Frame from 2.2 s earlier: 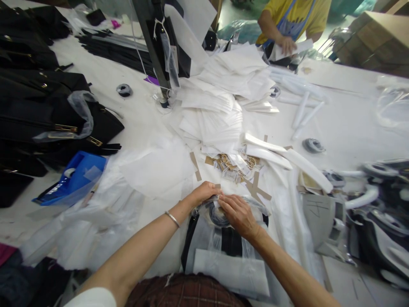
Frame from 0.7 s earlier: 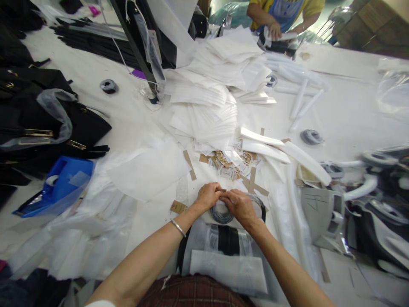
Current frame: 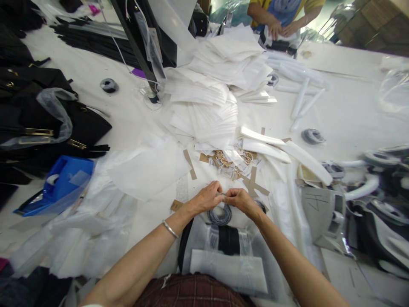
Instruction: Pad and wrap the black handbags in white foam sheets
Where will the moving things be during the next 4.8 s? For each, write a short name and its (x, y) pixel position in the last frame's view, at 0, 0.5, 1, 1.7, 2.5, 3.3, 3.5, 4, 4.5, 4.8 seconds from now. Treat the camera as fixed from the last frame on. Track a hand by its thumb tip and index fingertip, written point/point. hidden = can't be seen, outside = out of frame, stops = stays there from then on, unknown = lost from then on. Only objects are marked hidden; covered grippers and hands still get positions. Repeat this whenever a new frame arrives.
right hand: (221, 199)/(227, 201) (224, 198)/(224, 199) (226, 196)/(222, 198) (232, 222)/(228, 208) (349, 244)/(342, 242) unknown

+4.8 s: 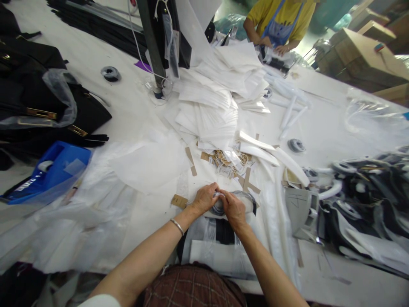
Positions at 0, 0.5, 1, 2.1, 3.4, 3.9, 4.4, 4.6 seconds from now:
foam-wrapped black handbag with coiled strap: (221, 239) (223, 242) (223, 252) (336, 277) outside outside outside outside
left hand: (217, 196)/(219, 192) (214, 196)/(220, 186) (217, 197)/(215, 185) (280, 189)/(278, 181) unknown
right hand: (222, 195)/(220, 191) (215, 194)/(214, 190) (249, 275)/(250, 284) (361, 291)/(332, 262) outside unknown

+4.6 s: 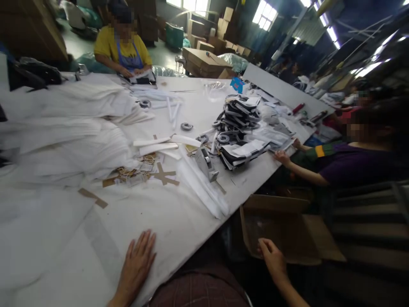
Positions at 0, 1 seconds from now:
left hand: (150, 252)/(156, 235) (164, 242)/(160, 220)

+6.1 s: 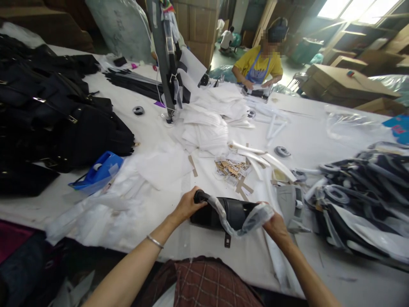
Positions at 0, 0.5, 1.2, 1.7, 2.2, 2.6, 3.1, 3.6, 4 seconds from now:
black handbag with gold clasp: (227, 215) (210, 233) (212, 227) (209, 233) (213, 209) (213, 209) (212, 208) stops
left hand: (206, 202)/(203, 196) (193, 205)/(189, 196) (206, 222)/(208, 213) (205, 216)/(200, 214) (210, 230)/(214, 207) (207, 216)/(213, 207) (209, 229)/(211, 207) (193, 211)/(201, 201) (204, 220)/(211, 204)

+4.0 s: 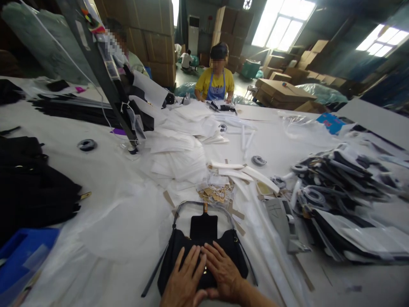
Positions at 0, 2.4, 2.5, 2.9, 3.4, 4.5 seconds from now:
black handbag with gold clasp: (203, 260) hidden (204, 251) (200, 262) (201, 273) (204, 267)
white foam sheet: hidden (174, 160) (179, 171) (214, 258) (205, 237) (207, 260)
right hand: (206, 295)/(199, 257) (193, 156)/(196, 159) (202, 178)/(203, 181) (227, 283)/(222, 290) (213, 259)/(209, 257) (208, 299)/(202, 265)

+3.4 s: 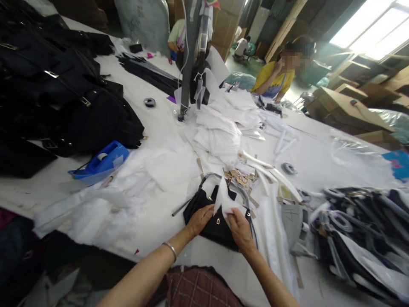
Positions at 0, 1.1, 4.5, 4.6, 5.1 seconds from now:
white foam sheet: (226, 200) (222, 215) (217, 214) (218, 217) (221, 220)
left hand: (212, 211)/(217, 207) (202, 204)/(201, 198) unknown
right hand: (229, 215)/(225, 213) (216, 238)/(216, 217) (218, 225)/(214, 224) (220, 227)/(214, 224) (273, 224)/(272, 217)

